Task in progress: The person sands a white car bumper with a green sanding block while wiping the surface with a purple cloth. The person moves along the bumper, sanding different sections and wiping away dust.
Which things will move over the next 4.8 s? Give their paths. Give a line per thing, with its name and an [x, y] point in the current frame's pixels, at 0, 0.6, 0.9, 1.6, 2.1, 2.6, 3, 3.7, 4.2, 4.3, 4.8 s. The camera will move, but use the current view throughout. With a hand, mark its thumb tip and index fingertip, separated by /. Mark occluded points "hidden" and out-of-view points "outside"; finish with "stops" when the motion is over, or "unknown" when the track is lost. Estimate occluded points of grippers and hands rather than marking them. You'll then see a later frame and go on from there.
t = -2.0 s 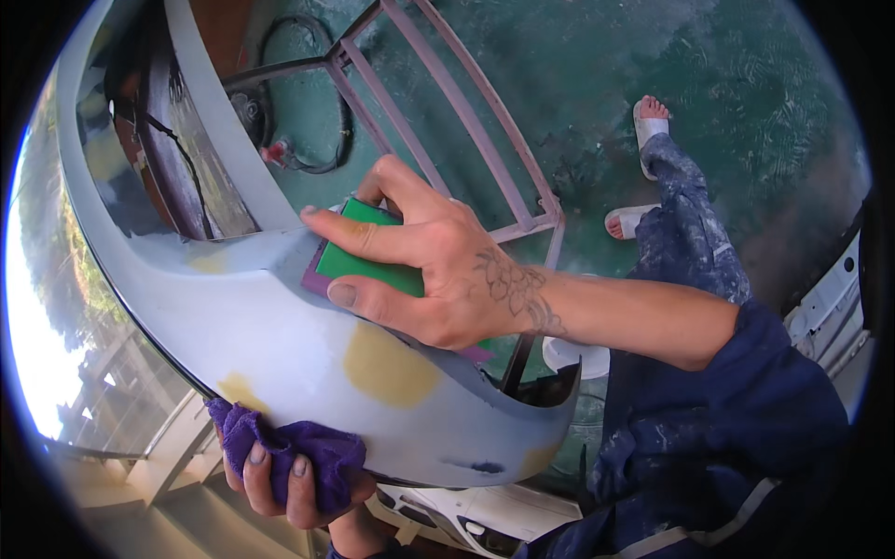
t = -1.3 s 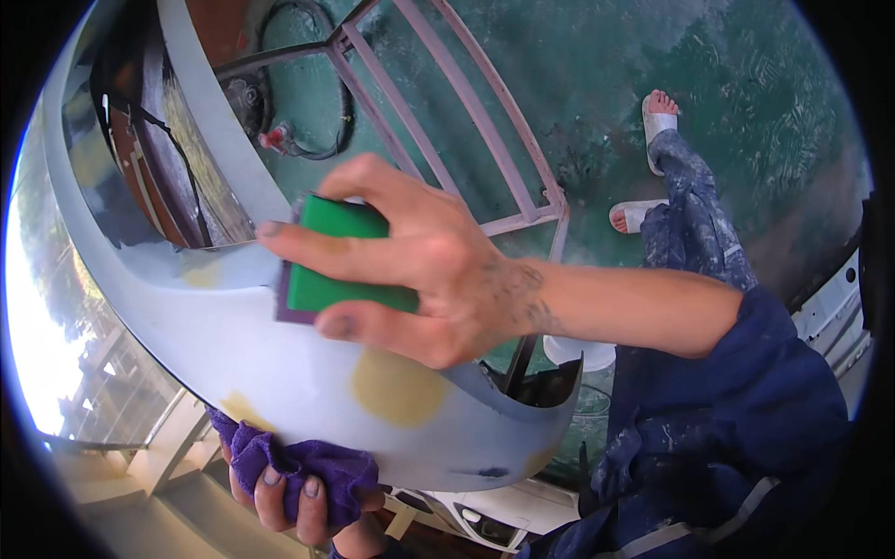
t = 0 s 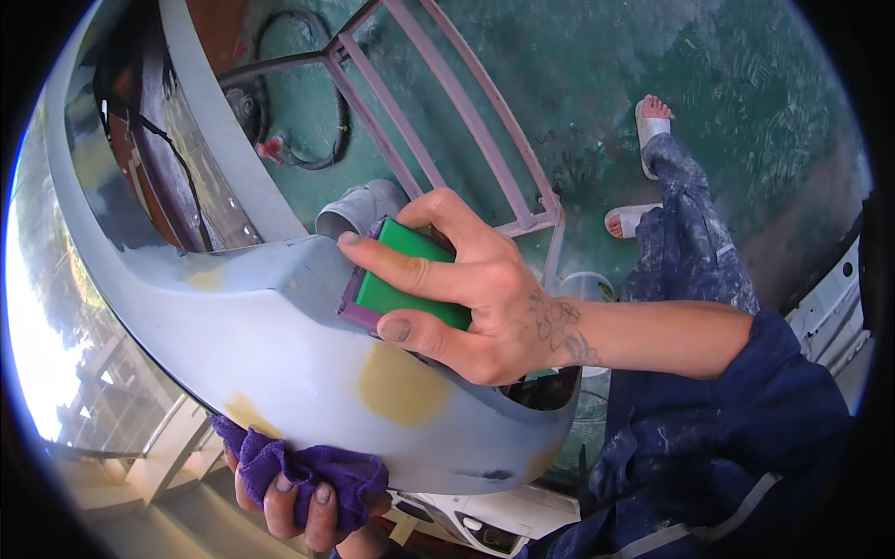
green sanding block with purple sandpaper: [406, 284] [437, 300] [431, 306] [439, 330] [429, 321] [383, 275] [414, 283] [414, 335] [455, 358] [438, 351] [420, 320]
purple cloth: [305, 472] [303, 470] [303, 468] [302, 453] [291, 454] [281, 458] [283, 456] [297, 444] [302, 432] [300, 434] [297, 425]
left hand: [348, 486]/[313, 491] [339, 481]/[310, 483] [344, 481]/[314, 486] [336, 470]/[311, 475] [335, 466]/[306, 473] [320, 472]/[286, 476] [324, 474]/[292, 475] [399, 478]/[324, 465] [402, 453]/[351, 461] [395, 451]/[348, 459] [385, 438]/[342, 459]
right hand: [364, 332]/[331, 249] [396, 342]/[374, 264] [390, 332]/[380, 257] [365, 251]/[403, 245] [361, 249]/[413, 250] [332, 201]/[385, 171] [374, 300]/[404, 246] [383, 368]/[396, 320] [421, 385]/[425, 349] [414, 379]/[417, 345] [388, 332]/[391, 291]

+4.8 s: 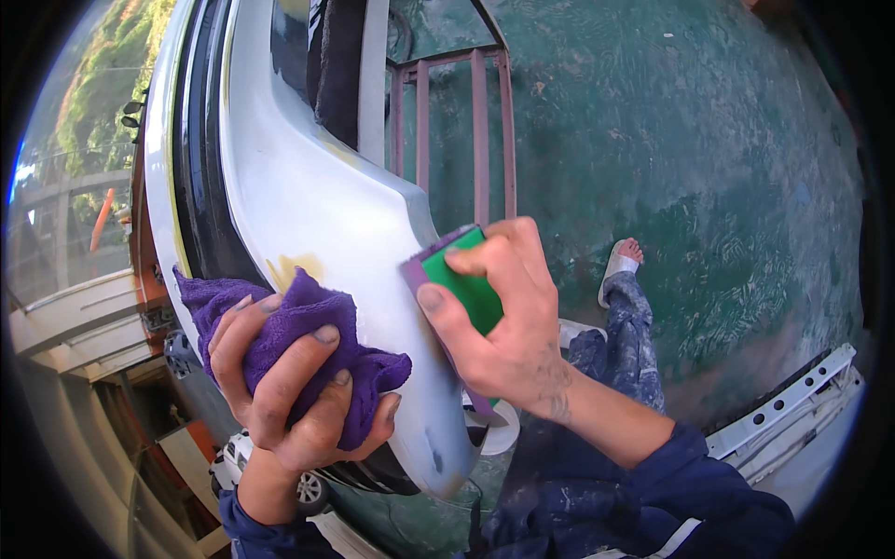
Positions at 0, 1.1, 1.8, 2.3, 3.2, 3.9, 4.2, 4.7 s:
green sanding block with purple sandpaper: [461, 296] [474, 322] [476, 360] [465, 249] [467, 353] [472, 351] [471, 346] [456, 299]
purple cloth: [299, 344] [302, 349] [297, 353] [304, 352] [302, 337] [296, 368] [303, 364] [298, 346]
left hand: [377, 390]/[339, 391] [359, 405]/[350, 388] [362, 409]/[349, 394] [356, 410]/[331, 383] [330, 392]/[313, 356] [323, 421]/[319, 395] [352, 417]/[337, 396] [367, 408]/[361, 395]
right hand: [427, 297]/[453, 265] [431, 321]/[469, 289] [437, 386]/[470, 353] [428, 279]/[465, 246] [430, 381]/[464, 345] [438, 356]/[477, 327] [433, 346]/[465, 319] [420, 304]/[455, 281]

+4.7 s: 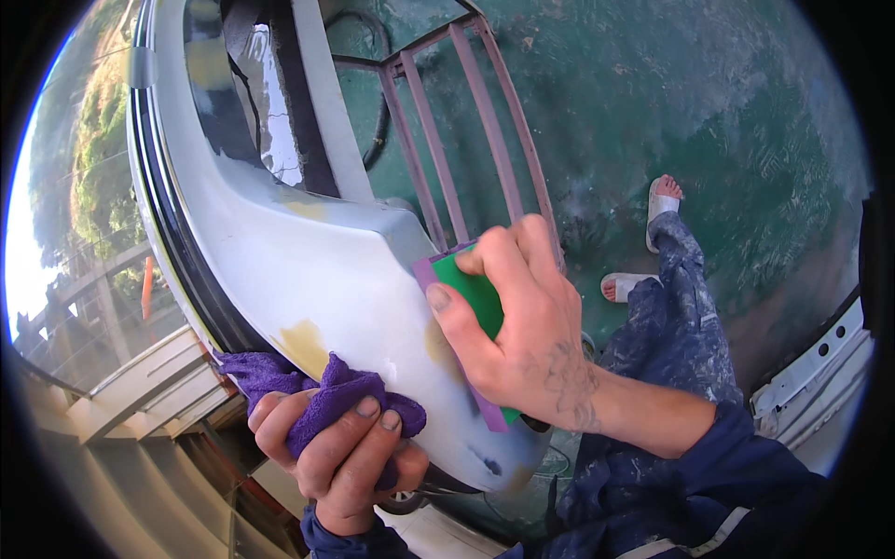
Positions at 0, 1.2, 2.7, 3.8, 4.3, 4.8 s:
green sanding block with purple sandpaper: [471, 319] [500, 257] [501, 363] [477, 345] [487, 344] [497, 336]
purple cloth: [327, 398] [292, 391] [306, 398] [321, 396] [306, 395] [306, 388]
left hand: [404, 441]/[393, 433] [428, 405]/[419, 401] [410, 414]/[406, 407] [383, 429]/[385, 414] [398, 402]/[389, 393] [406, 399]/[394, 389]
right hand: [437, 331]/[467, 300] [462, 185]/[511, 191] [458, 342]/[498, 323] [465, 400]/[485, 359] [455, 311]/[499, 277] [459, 302]/[504, 277]

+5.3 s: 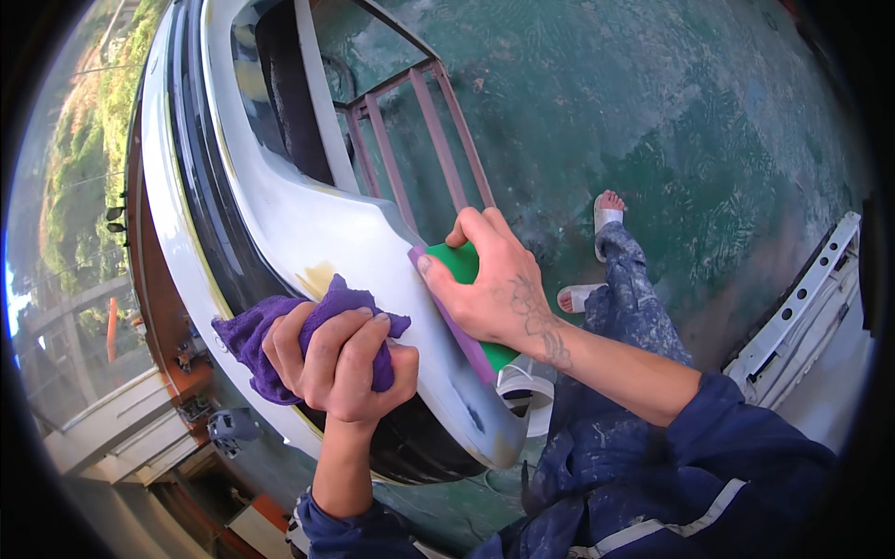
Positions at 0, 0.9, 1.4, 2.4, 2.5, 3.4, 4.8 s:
green sanding block with purple sandpaper: [461, 298] [454, 311] [473, 335] [357, 297] [375, 302] [401, 266] [352, 235]
purple cloth: [310, 335] [316, 329] [325, 335] [233, 341] [243, 336] [239, 330] [247, 293]
left hand: [387, 345]/[380, 326] [375, 348]/[375, 326] [365, 362]/[363, 343] [286, 299]/[275, 301] [297, 292]/[286, 300] [293, 265]/[277, 241] [304, 288]/[240, 259]
right hand: [428, 280]/[458, 259] [425, 278]/[456, 255] [458, 367]/[457, 306] [387, 341]/[331, 293] [395, 342]/[341, 294] [399, 288]/[370, 242] [368, 278]/[331, 237]

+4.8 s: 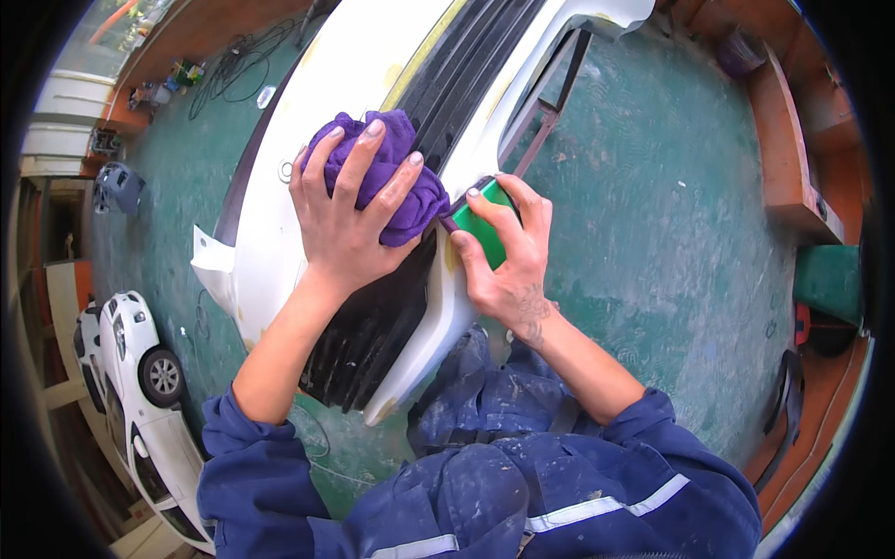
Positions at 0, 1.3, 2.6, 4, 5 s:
green sanding block with purple sandpaper: [485, 224] [488, 237] [506, 300] [503, 274] [499, 252]
purple cloth: [378, 173] [378, 172] [368, 167] [382, 152] [383, 139]
left hand: [414, 212]/[419, 159] [410, 213]/[412, 161] [455, 190]/[444, 174] [483, 226]/[472, 206] [448, 175]/[452, 134]
right hand: [461, 252]/[476, 212] [466, 261]/[478, 220] [491, 325]/[465, 288] [475, 281]/[456, 253] [483, 239]/[508, 217]

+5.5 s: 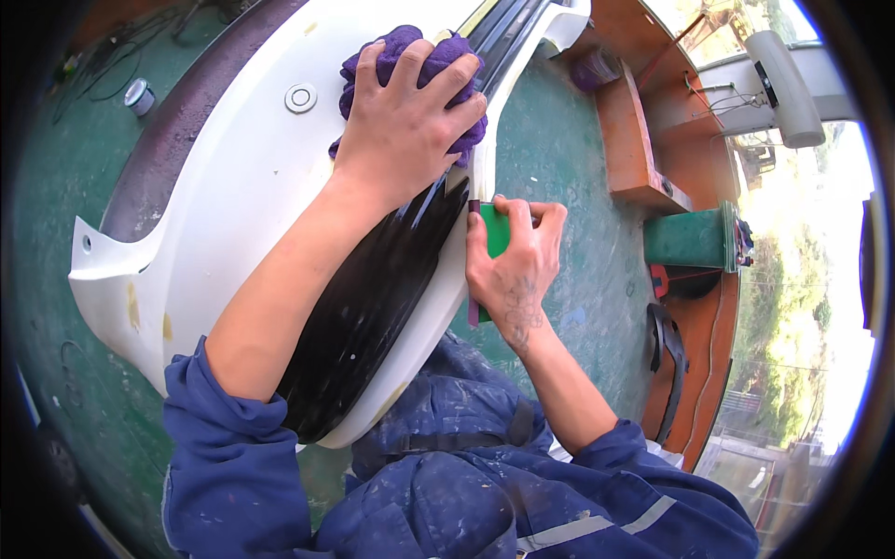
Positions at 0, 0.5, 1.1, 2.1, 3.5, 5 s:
green sanding block with purple sandpaper: [491, 240] [483, 206] [503, 153] [529, 271] [484, 222] [482, 208]
purple cloth: [413, 88] [400, 87] [447, 116] [395, 97] [410, 92] [413, 95]
left hand: [448, 140]/[474, 99] [443, 136]/[467, 101] [460, 122]/[472, 89] [519, 282]/[518, 232] [437, 154]/[466, 91] [411, 143]/[443, 69]
right hand: [477, 212]/[499, 197] [485, 158]/[516, 159] [517, 99]/[557, 110] [555, 274]/[552, 235] [456, 235]/[485, 190] [458, 235]/[481, 185]

